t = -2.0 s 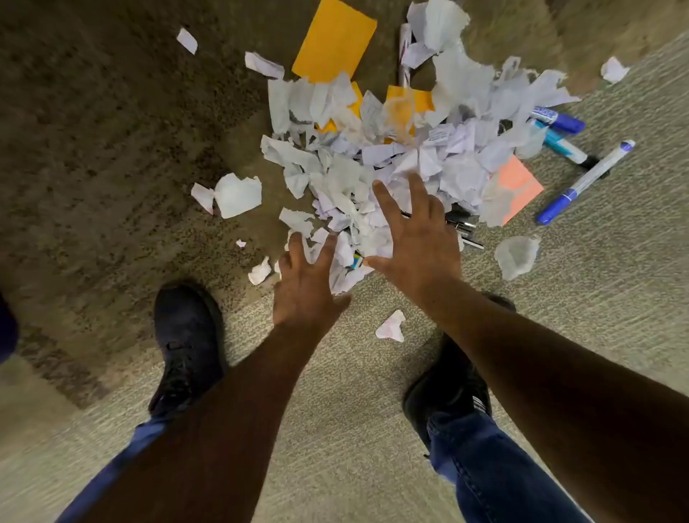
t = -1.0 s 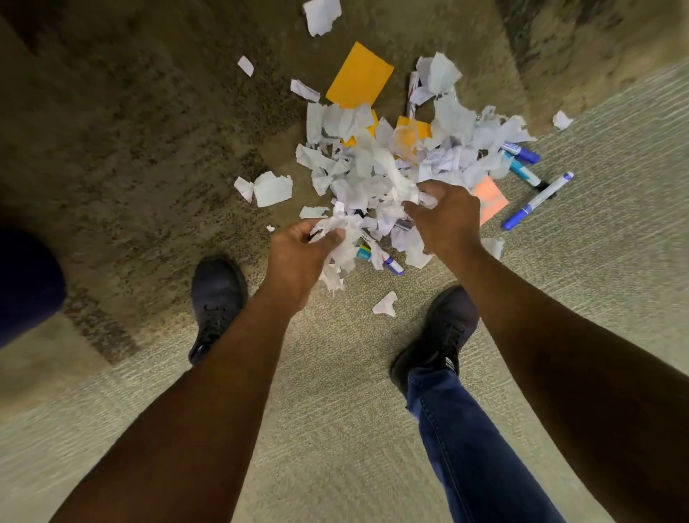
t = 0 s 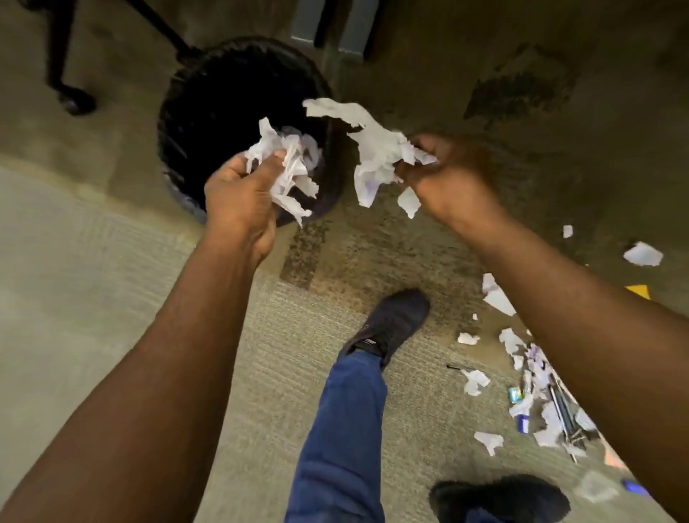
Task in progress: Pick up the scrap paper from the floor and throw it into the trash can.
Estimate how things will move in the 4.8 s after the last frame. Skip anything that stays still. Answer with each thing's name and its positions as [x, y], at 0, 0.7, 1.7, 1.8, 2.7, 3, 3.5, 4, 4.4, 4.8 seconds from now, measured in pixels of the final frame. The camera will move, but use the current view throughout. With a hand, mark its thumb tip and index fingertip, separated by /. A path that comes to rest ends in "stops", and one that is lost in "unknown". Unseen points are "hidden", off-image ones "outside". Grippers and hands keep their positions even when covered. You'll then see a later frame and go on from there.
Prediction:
bunch of white paper scraps: [282, 167] [257, 174] hidden hidden hidden hidden hidden hidden hidden hidden
bunch of white paper scraps: [377, 149] [265, 150] hidden hidden hidden hidden hidden hidden hidden hidden
bunch of white paper scraps: hidden hidden [568, 304] [568, 304] [568, 304] [561, 309] [556, 346] [601, 356] [529, 294] [361, 188]
bunch of white paper scraps: hidden hidden [666, 400] [666, 400] [666, 400] [644, 393] [609, 400] [666, 430] [553, 348] [409, 222]
left hand: [284, 158]/[284, 152] [240, 156]/[232, 138] [539, 304]/[532, 285] [550, 322]/[545, 300] [568, 378]/[605, 324] [556, 377]/[595, 344] [580, 361]/[579, 350] [642, 383]/[623, 360] [556, 310]/[549, 297] [375, 192]/[367, 188]
right hand: [392, 165]/[394, 147] [263, 151]/[265, 112] [554, 340]/[576, 316] [566, 364]/[590, 341] [605, 421]/[680, 400] [591, 410]/[646, 379] [617, 420]/[616, 402] [682, 450]/[688, 428] [566, 365]/[570, 346] [421, 224]/[420, 207]

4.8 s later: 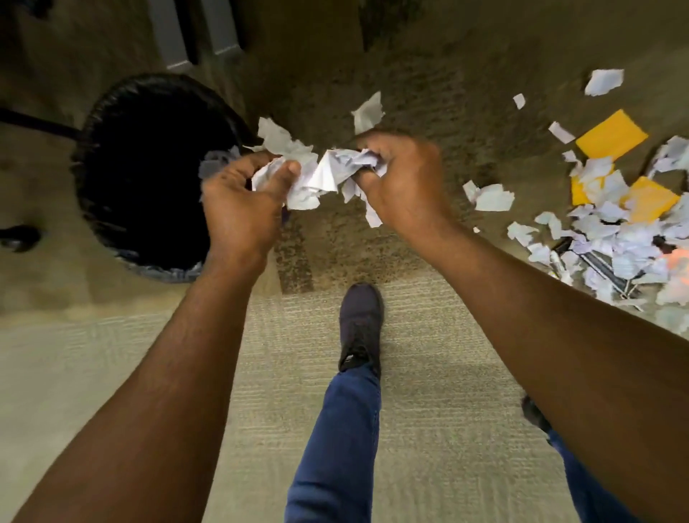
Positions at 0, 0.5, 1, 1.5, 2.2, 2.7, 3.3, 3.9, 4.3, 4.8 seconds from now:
bunch of white paper scraps: [285, 167] [113, 193] [177, 199] hidden hidden hidden hidden hidden hidden hidden
bunch of white paper scraps: [344, 173] [144, 207] [183, 193] hidden hidden hidden hidden hidden hidden hidden
bunch of white paper scraps: [492, 197] [492, 197] [492, 197] [492, 197] [492, 197] [492, 197] [493, 205] [493, 201] [492, 220] [484, 258]
bunch of white paper scraps: hidden hidden hidden hidden [651, 239] [651, 239] [604, 214] [604, 212] [605, 231] [603, 270]
left hand: [295, 162]/[287, 163] [129, 204]/[122, 191] [153, 216]/[159, 191] [366, 182]/[360, 162] [570, 247]/[559, 220] [524, 231]/[517, 190] [489, 222]/[489, 213] [494, 212]/[487, 208] [488, 227]/[492, 217] [478, 263]/[482, 253]
right hand: [357, 168]/[348, 153] [167, 197]/[154, 182] [206, 199]/[189, 184] [425, 210]/[414, 183] [629, 292]/[630, 264] [615, 259]/[644, 230] [589, 232]/[592, 216] [581, 236]/[594, 207] [608, 233]/[598, 225] [594, 274]/[603, 277]

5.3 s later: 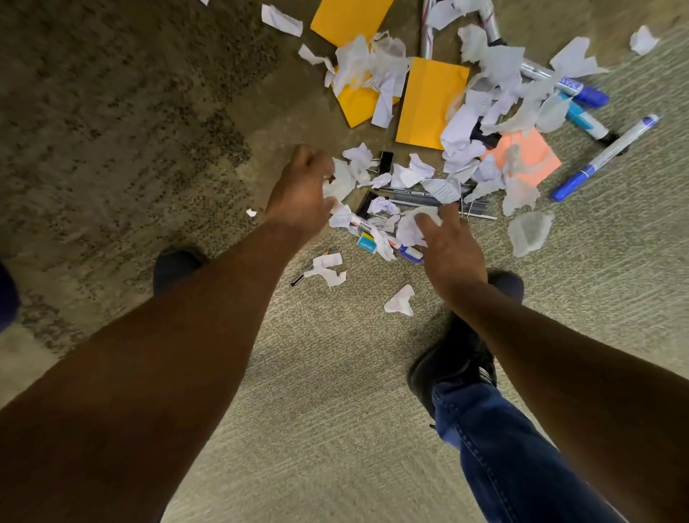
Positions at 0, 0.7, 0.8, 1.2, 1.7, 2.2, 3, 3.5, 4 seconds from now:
bunch of white paper scraps: [338, 181] [316, 173] [307, 169] [106, 79] hidden hidden outside hidden hidden
bunch of white paper scraps: [420, 224] [466, 208] [479, 197] [463, 69] hidden hidden outside hidden hidden
left hand: [332, 201]/[334, 168] [329, 176]/[328, 167] [319, 170]/[317, 156] [130, 70]/[133, 47] unknown
right hand: [438, 247]/[421, 217] [441, 207]/[451, 199] [451, 193]/[456, 181] [389, 90]/[403, 41] unknown

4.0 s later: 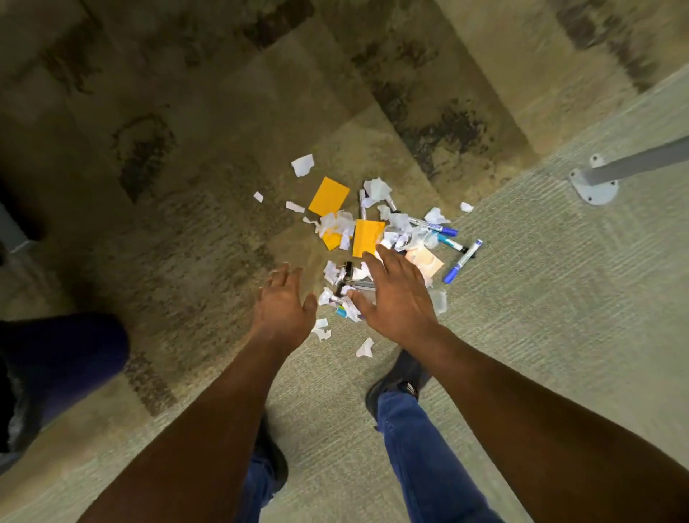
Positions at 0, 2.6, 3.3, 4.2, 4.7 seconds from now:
bunch of white paper scraps: [303, 165] [304, 185] [310, 220] [302, 228] [275, 250]
bunch of white paper scraps: [377, 191] [360, 203] [369, 213] [366, 217] [352, 223]
left hand: [314, 291]/[297, 265] [300, 192]/[296, 185] [311, 226]/[306, 218] [314, 233]/[311, 231] [295, 248]/[292, 244]
right hand: [355, 289]/[369, 251] [375, 205]/[370, 195] [372, 217]/[377, 211] [361, 219]/[375, 212] [343, 234]/[357, 220]

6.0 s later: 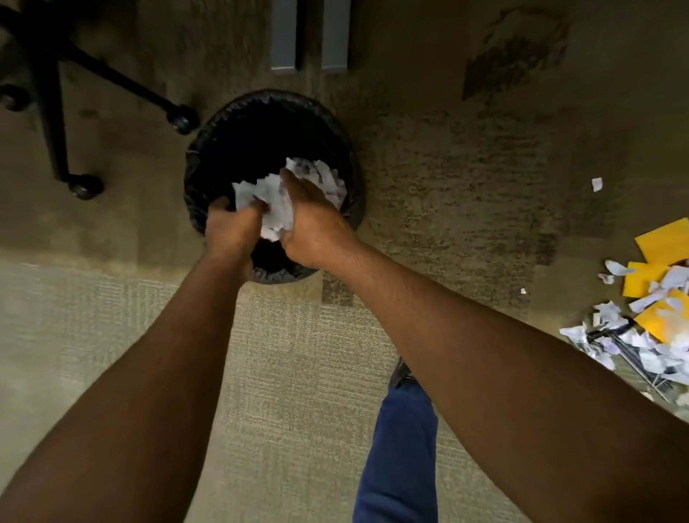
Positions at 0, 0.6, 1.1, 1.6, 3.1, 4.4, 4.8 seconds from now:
bunch of white paper scraps: [256, 199] [339, 209] hidden hidden hidden hidden hidden
bunch of white paper scraps: [280, 203] [350, 194] hidden hidden hidden hidden hidden
bunch of white paper scraps: hidden hidden hidden [552, 360] [606, 323] [568, 339] [608, 332]
bunch of white paper scraps: hidden [600, 360] [600, 360] [600, 360] [611, 339] [637, 341] outside
left hand: [263, 207]/[253, 197] [421, 240]/[391, 210] [621, 349]/[605, 312] [545, 380]/[554, 348] [600, 335]/[608, 318] [562, 329]/[566, 324] [604, 334]/[606, 329]
right hand: [287, 237]/[290, 175] [439, 251]/[465, 207] [655, 385]/[667, 364] [589, 395]/[614, 375] [601, 346]/[601, 330] [642, 345]/[642, 335] [673, 358]/[688, 362]

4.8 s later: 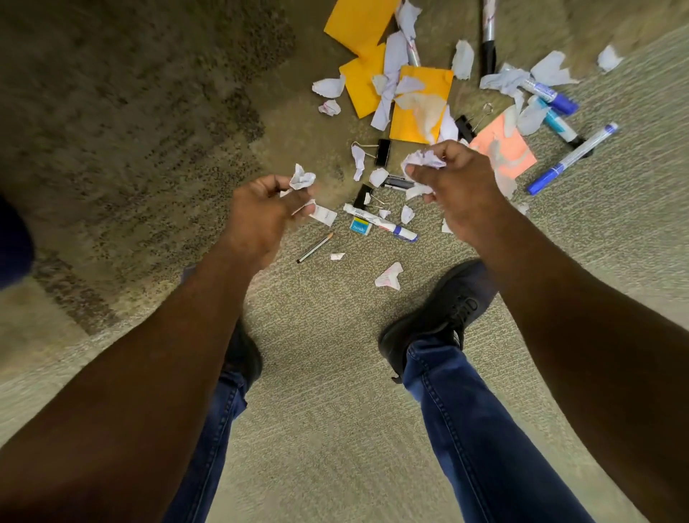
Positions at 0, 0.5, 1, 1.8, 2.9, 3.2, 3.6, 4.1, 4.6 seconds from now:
bunch of white paper scraps: [301, 188] outside outside outside hidden hidden hidden hidden hidden
bunch of white paper scraps: [423, 167] outside outside outside hidden hidden hidden hidden hidden
triangular white paper scrap: [390, 277] [390, 277] hidden hidden [383, 278] [365, 273] hidden hidden hidden
small white paper sliver: [337, 257] [337, 257] [337, 257] [337, 257] [337, 257] [337, 257] [332, 257] [388, 249] hidden
left hand: [309, 191]/[301, 185] outside outside outside [251, 187]/[254, 178] [256, 189]/[261, 181] [259, 186]/[262, 187] [296, 197]/[296, 202] [327, 224]/[323, 214]
right hand: [402, 168]/[416, 161] [10, 136]/[2, 124] outside outside [370, 286]/[385, 267] [355, 269]/[359, 264] [338, 259]/[337, 244] [385, 251]/[387, 247] [403, 216]/[412, 219]

